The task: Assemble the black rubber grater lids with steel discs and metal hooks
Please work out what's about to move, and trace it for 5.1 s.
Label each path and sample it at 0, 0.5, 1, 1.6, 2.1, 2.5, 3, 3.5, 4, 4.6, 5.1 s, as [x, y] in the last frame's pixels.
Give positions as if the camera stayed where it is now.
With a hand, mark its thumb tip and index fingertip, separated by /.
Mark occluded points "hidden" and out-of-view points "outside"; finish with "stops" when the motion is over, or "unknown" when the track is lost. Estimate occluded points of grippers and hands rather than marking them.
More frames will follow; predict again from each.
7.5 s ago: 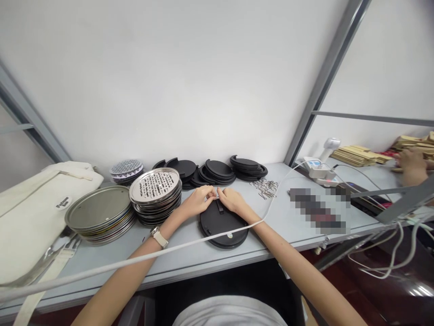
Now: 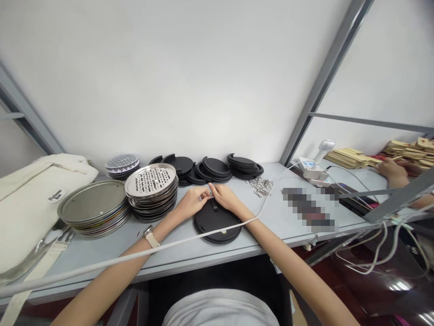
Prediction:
right hand: [209, 185]/[211, 196] [210, 188]/[213, 198] [210, 188]/[213, 196] [210, 190]/[214, 197] [213, 192]/[211, 185] [213, 194]/[210, 185] [211, 189]/[214, 198] [213, 191]/[215, 198] [215, 191]/[215, 196] stops

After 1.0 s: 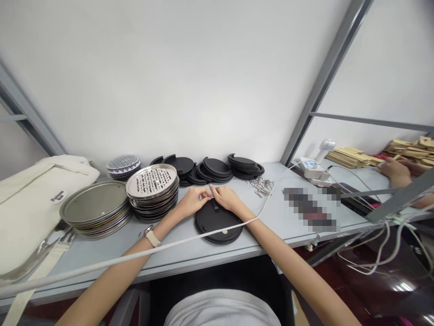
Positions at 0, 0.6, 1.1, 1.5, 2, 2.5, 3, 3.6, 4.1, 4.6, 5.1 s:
right hand: [210, 188]/[214, 197] [211, 190]/[215, 198] [214, 193]/[212, 186] [214, 194]/[211, 185] [212, 190]/[215, 198] stops

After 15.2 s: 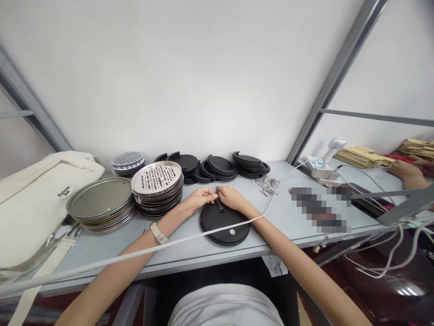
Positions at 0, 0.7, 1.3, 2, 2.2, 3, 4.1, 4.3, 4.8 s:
small metal hook: [217, 197] [217, 200] [225, 201] [224, 201] [221, 200] stops
left hand: [221, 196]/[214, 198] [220, 200]/[215, 202] [223, 205]/[222, 208] [224, 205]/[222, 209] [222, 200]/[222, 204] [219, 195]/[217, 198] [215, 196]/[218, 199] [218, 197]/[219, 199] [219, 198]/[220, 201]
right hand: [219, 191]/[217, 197] [279, 234]/[271, 232] [299, 196]/[318, 192] [295, 195]/[313, 187] [293, 200]/[301, 195] [238, 196]/[238, 176] [225, 198]/[222, 200] stops

